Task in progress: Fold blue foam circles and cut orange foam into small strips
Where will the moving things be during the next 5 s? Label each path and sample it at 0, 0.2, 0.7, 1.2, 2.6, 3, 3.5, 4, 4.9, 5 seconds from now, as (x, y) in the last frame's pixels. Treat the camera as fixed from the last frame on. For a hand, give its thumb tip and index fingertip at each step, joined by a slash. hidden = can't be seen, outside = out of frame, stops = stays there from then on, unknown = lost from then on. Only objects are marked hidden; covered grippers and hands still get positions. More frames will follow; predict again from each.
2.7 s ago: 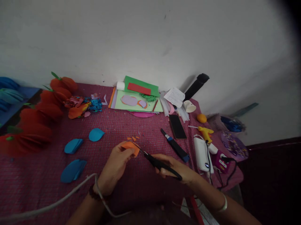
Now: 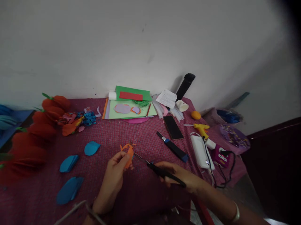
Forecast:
black-handled scissors: (156, 169) (152, 167) (151, 167) (149, 165) (158, 142) stops
narrow orange foam strip: (129, 157) (130, 160) (131, 160) (130, 159) (142, 141) (142, 142) (141, 143) (142, 142) (146, 138) (145, 138)
orange foam scraps: (126, 147) (126, 147) (126, 147) (126, 147) (126, 147) (126, 147) (126, 147) (126, 147) (137, 155) (137, 155)
left hand: (131, 153)/(129, 160) (133, 155)/(131, 163) (134, 154)/(131, 161) (134, 154)/(131, 160) (114, 148)/(115, 146) (124, 150)/(127, 146) (132, 146)/(131, 140) (76, 114)/(75, 115) (132, 153)/(135, 153) (132, 154)/(135, 154)
right hand: (163, 184)/(153, 170) (159, 180)/(150, 168) (157, 177)/(148, 167) (155, 174)/(149, 166) (144, 142)/(147, 143) (143, 143)/(145, 144) (143, 144)/(145, 144) (144, 143)/(145, 144) (146, 139)/(148, 140) (146, 139)/(148, 140)

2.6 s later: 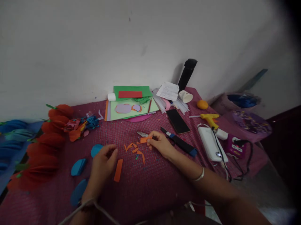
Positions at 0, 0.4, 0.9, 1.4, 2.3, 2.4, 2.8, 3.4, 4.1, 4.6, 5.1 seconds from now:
narrow orange foam strip: (144, 140) (144, 141) (144, 141) (145, 141) (148, 137) (148, 137) (147, 137) (147, 137) (151, 132) (150, 134) (155, 130)
left hand: (118, 150)/(118, 148) (128, 150)/(131, 145) (136, 146)/(135, 139) (78, 120)/(77, 122) (137, 153)/(139, 152) (137, 153)/(139, 153) (130, 148)/(130, 150) unknown
right hand: (146, 141)/(149, 141) (145, 142)/(147, 143) (146, 143)/(148, 143) (146, 142)/(148, 142) (149, 138)/(151, 138) (148, 138)/(151, 138) (148, 138)/(151, 138) (149, 138)/(151, 139) (151, 134)/(153, 135) (150, 135)/(153, 135) (154, 132)/(156, 133)

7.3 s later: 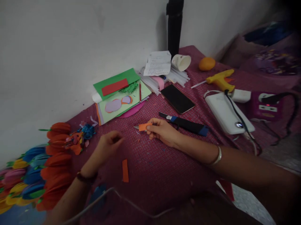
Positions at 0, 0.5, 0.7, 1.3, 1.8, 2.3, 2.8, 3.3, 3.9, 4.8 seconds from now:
narrow orange foam strip: (144, 127) (144, 127) (143, 128) (143, 127) (142, 130) (140, 147) (140, 154) (140, 155) (139, 152) (142, 153)
left hand: (122, 138)/(121, 142) (136, 138)/(136, 142) (134, 133)/(134, 137) (135, 133)/(137, 135) (95, 135)/(95, 137) (136, 154)/(136, 148) (138, 158)/(143, 159) (141, 158)/(146, 162) (136, 157)/(143, 153) (125, 148)/(125, 158)
right hand: (145, 127)/(148, 127) (145, 128)/(147, 127) (145, 128)/(147, 127) (145, 128)/(148, 127) (143, 131)/(147, 131) (142, 147)/(142, 148) (138, 149)/(138, 149) (138, 151)/(136, 150) (138, 159)/(134, 150) (140, 147)/(139, 147)

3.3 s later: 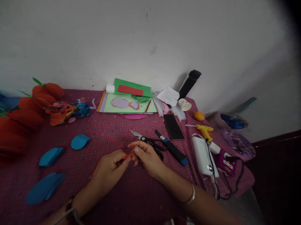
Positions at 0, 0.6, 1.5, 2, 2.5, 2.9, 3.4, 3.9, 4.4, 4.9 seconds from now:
wide orange foam strip: hidden hidden (121, 136) (111, 140) stops
left hand: (129, 158)/(129, 165) (125, 154)/(131, 154) (118, 141)/(112, 151) (130, 154)/(128, 165) (129, 154)/(131, 162) (130, 159)/(127, 166) (123, 159)/(123, 158) (123, 160)/(127, 164) (123, 159)/(126, 162) (119, 166)/(131, 161)
right hand: (134, 148)/(129, 148) (130, 155)/(128, 147) (134, 147)/(131, 147) (134, 150)/(131, 147) (130, 159)/(127, 156) (129, 158)/(127, 152) (128, 156)/(130, 156) (132, 151)/(128, 152) (130, 154)/(128, 153) (132, 157)/(129, 154)

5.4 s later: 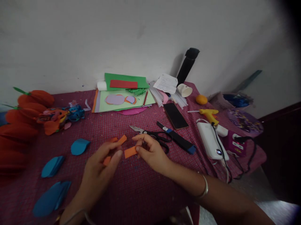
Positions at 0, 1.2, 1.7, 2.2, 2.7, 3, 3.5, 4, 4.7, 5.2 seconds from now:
narrow orange foam strip: (131, 152) (128, 156) (129, 158) (128, 157) (130, 157) (131, 157) (133, 156) (133, 155) (129, 155) (130, 157)
left hand: (121, 151)/(123, 146) (120, 153)/(123, 151) (127, 155)/(127, 155) (124, 152)/(126, 150) (126, 155)/(125, 153) (127, 156)/(123, 157) (130, 160)/(128, 162) (129, 157)/(126, 159) (134, 160)/(134, 157) (131, 160)/(135, 163)
right hand: (136, 149)/(133, 141) (134, 158)/(134, 160) (133, 159)/(132, 162) (133, 158)/(133, 158) (135, 162)/(131, 157) (130, 165)/(127, 156) (134, 157)/(131, 157) (133, 159)/(128, 153) (132, 152)/(134, 153) (132, 154)/(133, 156)

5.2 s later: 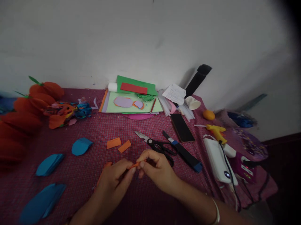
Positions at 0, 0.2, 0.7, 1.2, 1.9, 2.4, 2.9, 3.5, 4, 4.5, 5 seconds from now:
narrow orange foam strip: (135, 166) (135, 166) (138, 165) (135, 163) (136, 162) (137, 173) (137, 172) (132, 171) (134, 159) (132, 165) (137, 164)
left hand: (135, 169)/(140, 174) (130, 171)/(140, 165) (134, 170)/(136, 176) (129, 161)/(127, 174) (130, 163)/(120, 176) (138, 166)/(132, 171) (133, 164)/(130, 168) (126, 158)/(124, 159) (129, 160)/(127, 157) (135, 169)/(135, 165) (131, 167)/(134, 170)
right hand: (138, 163)/(138, 165) (142, 164)/(139, 167) (138, 169)/(136, 170) (138, 163)/(141, 165) (136, 166)/(137, 163) (141, 166)/(137, 173) (141, 161)/(136, 158) (137, 173)/(137, 172) (141, 160)/(140, 164) (142, 168)/(142, 170) (143, 166)/(141, 169)

